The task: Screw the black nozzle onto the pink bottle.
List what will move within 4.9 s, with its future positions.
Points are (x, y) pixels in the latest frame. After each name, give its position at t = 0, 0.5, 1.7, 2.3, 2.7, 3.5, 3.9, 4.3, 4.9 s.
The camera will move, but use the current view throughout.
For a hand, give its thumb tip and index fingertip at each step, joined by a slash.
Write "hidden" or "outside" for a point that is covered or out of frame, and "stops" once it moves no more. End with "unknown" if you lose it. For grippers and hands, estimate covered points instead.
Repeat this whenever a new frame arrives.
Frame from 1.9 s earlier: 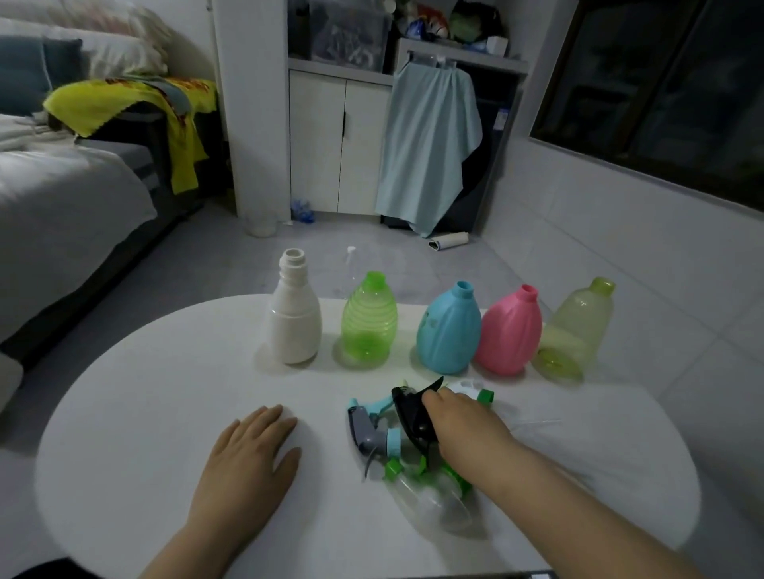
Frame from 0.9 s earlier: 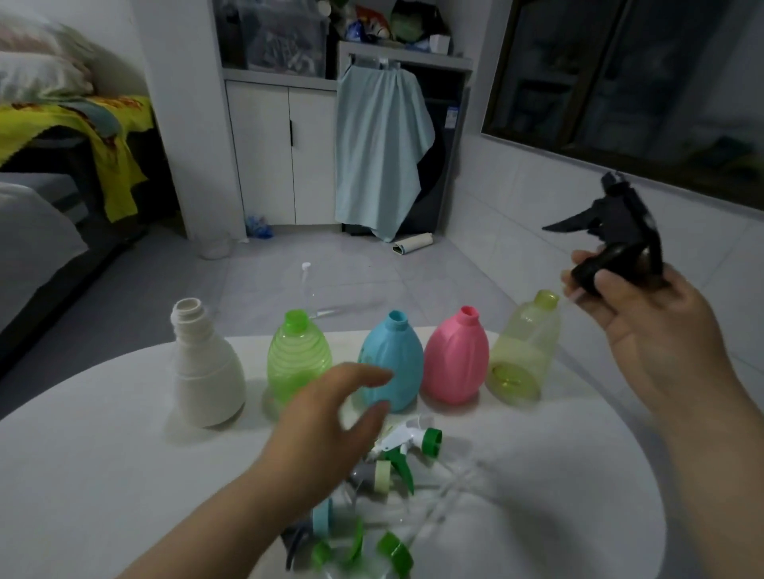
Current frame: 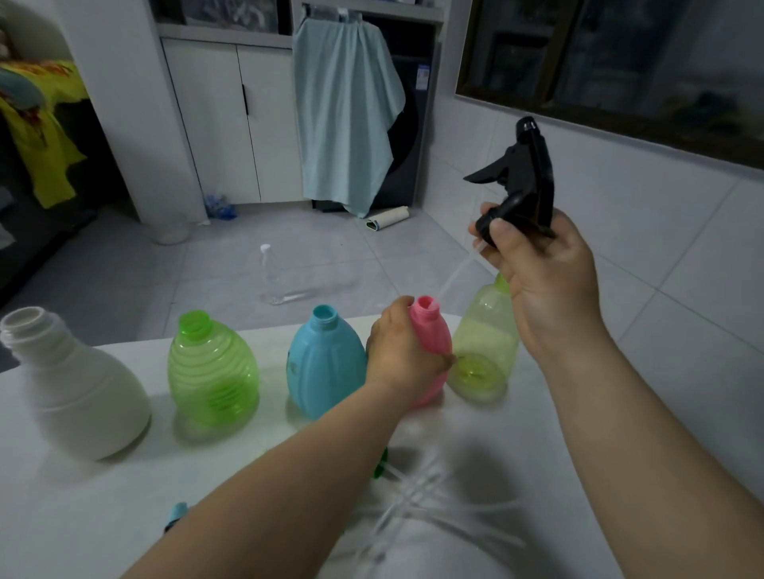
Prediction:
black spray nozzle: (525, 179) (537, 169) outside outside outside outside outside outside outside
pink bottle: (431, 346) (437, 366) outside outside outside outside outside outside outside
left hand: (454, 354)/(419, 300) (467, 311)/(454, 285) outside outside outside outside outside outside outside
right hand: (487, 222)/(501, 208) (490, 211)/(510, 192) outside outside outside outside outside outside outside

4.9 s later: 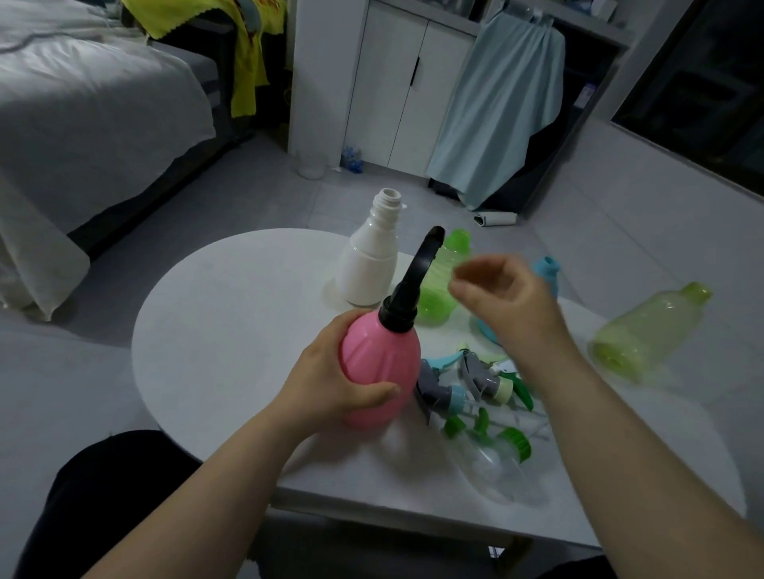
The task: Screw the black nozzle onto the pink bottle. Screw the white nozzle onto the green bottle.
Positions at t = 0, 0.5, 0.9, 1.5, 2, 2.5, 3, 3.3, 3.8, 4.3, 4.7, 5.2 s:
black spray nozzle: (412, 283) (427, 277) (433, 279) (436, 280) (664, 220) (679, 255) (643, 261) stops
pink bottle: (380, 364) (391, 362) (395, 365) (403, 367) (608, 318) (637, 321) (610, 319) stops
white spray nozzle with green trigger: (513, 380) (513, 380) (513, 380) (513, 380) (513, 380) (513, 380) (513, 380) (513, 380) (523, 370) (529, 360) (612, 300) (700, 235)
left hand: (398, 388)/(374, 314) (405, 397)/(385, 317) (402, 398)/(384, 313) (421, 400)/(388, 319) (408, 355)/(399, 318) (409, 372)/(400, 337) (407, 372)/(400, 339) (408, 371)/(401, 338) (407, 373)/(400, 340) (406, 370)/(399, 337) (405, 373)/(400, 344) (469, 265)/(444, 226)
right hand: (437, 290)/(450, 260) (386, 322)/(391, 294) (385, 317)/(392, 295) (384, 318)/(395, 303) (567, 250)/(584, 237) (629, 274)/(636, 259) (605, 277)/(606, 273) (616, 296)/(642, 286) (528, 372)/(535, 350) (529, 366)/(529, 356) (590, 317)/(591, 292) (653, 250)/(654, 249)

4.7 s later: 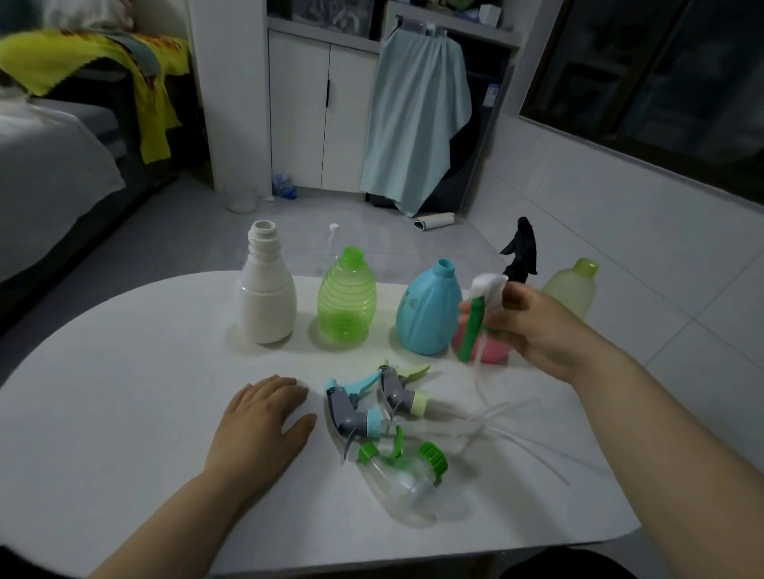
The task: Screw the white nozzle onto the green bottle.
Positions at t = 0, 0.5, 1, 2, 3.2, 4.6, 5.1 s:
white spray nozzle with green trigger: (487, 296) (541, 221) (535, 259) (445, 194) (233, 307) (234, 308) (241, 311)
green ribbed bottle: (346, 298) (346, 298) (360, 304) (250, 408) (250, 400) stops
left hand: (313, 408)/(308, 377) (360, 284)/(331, 247) (371, 267)/(352, 251) (273, 395)/(247, 344) (274, 421)/(238, 360) (276, 418)/(234, 363) (282, 412)/(237, 362)
right hand: (477, 315)/(470, 291) (513, 241)/(513, 240) (509, 277)/(511, 269) (432, 234)/(434, 219) (240, 349)/(228, 315) (220, 371)/(233, 309) (235, 361)/(244, 329)

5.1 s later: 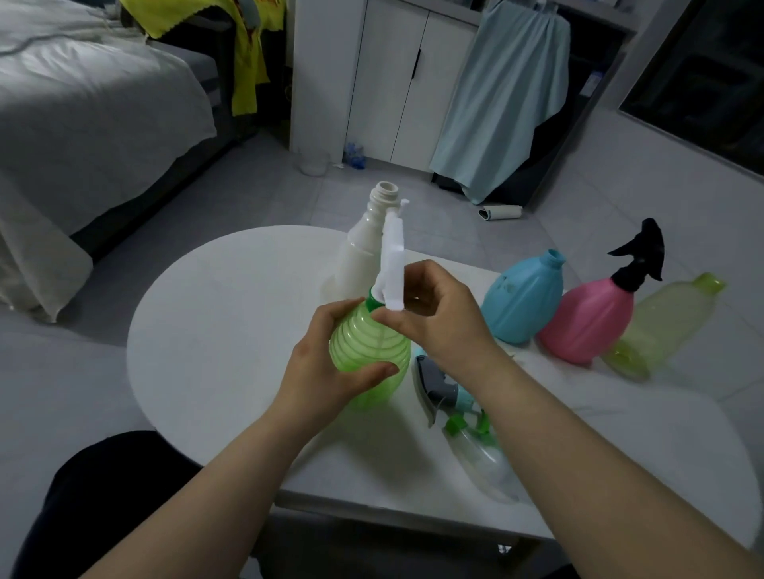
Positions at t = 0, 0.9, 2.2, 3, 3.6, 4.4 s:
white spray nozzle with green trigger: (390, 265) (414, 266) (425, 268) (432, 274) (448, 261) (469, 209)
green ribbed bottle: (370, 352) (382, 352) (395, 354) (393, 354) (405, 347) (438, 279)
left hand: (393, 368)/(367, 313) (400, 385)/(385, 300) (399, 382)/(390, 308) (399, 382)/(389, 310) (391, 369)/(376, 303) (381, 368)/(377, 335)
right hand: (367, 312)/(386, 283) (378, 313)/(394, 288) (406, 318)/(418, 288) (395, 315)/(402, 283) (414, 305)/(426, 279) (447, 238)/(455, 220)

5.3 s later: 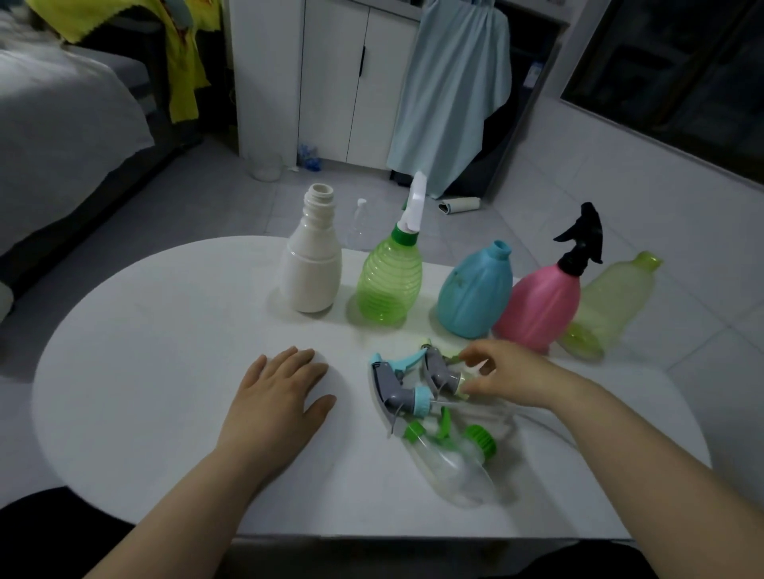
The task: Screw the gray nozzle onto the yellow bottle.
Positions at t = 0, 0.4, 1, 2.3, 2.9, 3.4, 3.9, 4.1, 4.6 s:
gray spray nozzle with yellow-green trigger: (443, 371) (441, 371) (552, 295) outside outside outside outside outside (754, 315)
translucent yellow bottle: (610, 306) (610, 306) (610, 306) (633, 311) (653, 364) (627, 420) stops
left hand: (333, 383)/(330, 347) (333, 383)/(328, 348) (330, 385)/(329, 353) (666, 310)/(639, 261) (683, 367)/(647, 306) (656, 436)/(648, 357) (647, 443)/(645, 369) (650, 444)/(644, 367) (652, 441)/(636, 360)
right hand: (452, 386)/(450, 354) (443, 389)/(446, 372) (533, 321)/(530, 298) outside outside outside outside (718, 349)/(725, 319) (696, 365)/(682, 332)

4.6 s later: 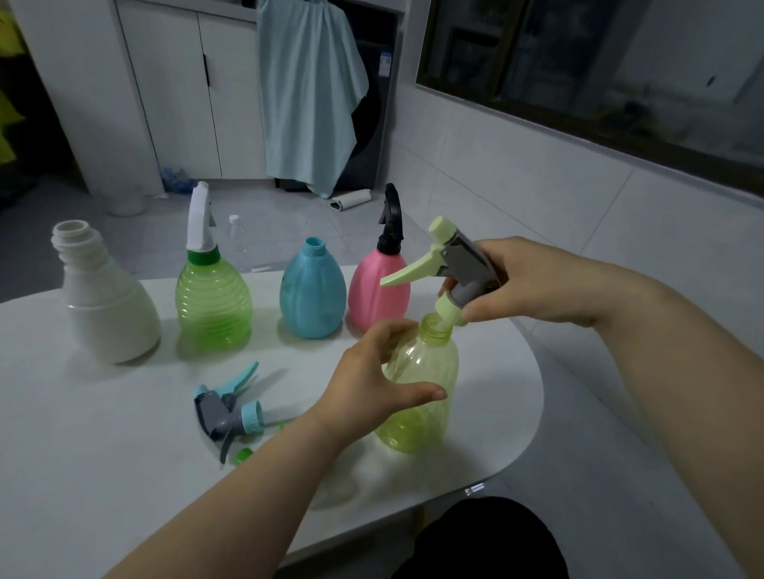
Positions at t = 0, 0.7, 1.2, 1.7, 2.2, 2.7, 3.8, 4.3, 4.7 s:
gray spray nozzle with yellow-green trigger: (460, 266) (430, 275) (433, 279) (428, 281) (423, 272) (426, 273) (438, 274) (441, 273) (458, 275)
left hand: (446, 397)/(423, 325) (445, 394)/(421, 326) (445, 392)/(418, 321) (445, 387)/(419, 317) (446, 385)/(416, 316) (446, 388)/(418, 316) (435, 388)/(424, 318) (436, 383)/(425, 310) (450, 379)/(434, 303)
right hand: (453, 319)/(438, 292) (418, 329)/(428, 312) (423, 336)/(422, 304) (407, 331)/(417, 296) (397, 319)/(419, 293) (392, 310)/(422, 312) (418, 323)/(434, 318) (417, 319)/(433, 314) (429, 319)/(449, 306)

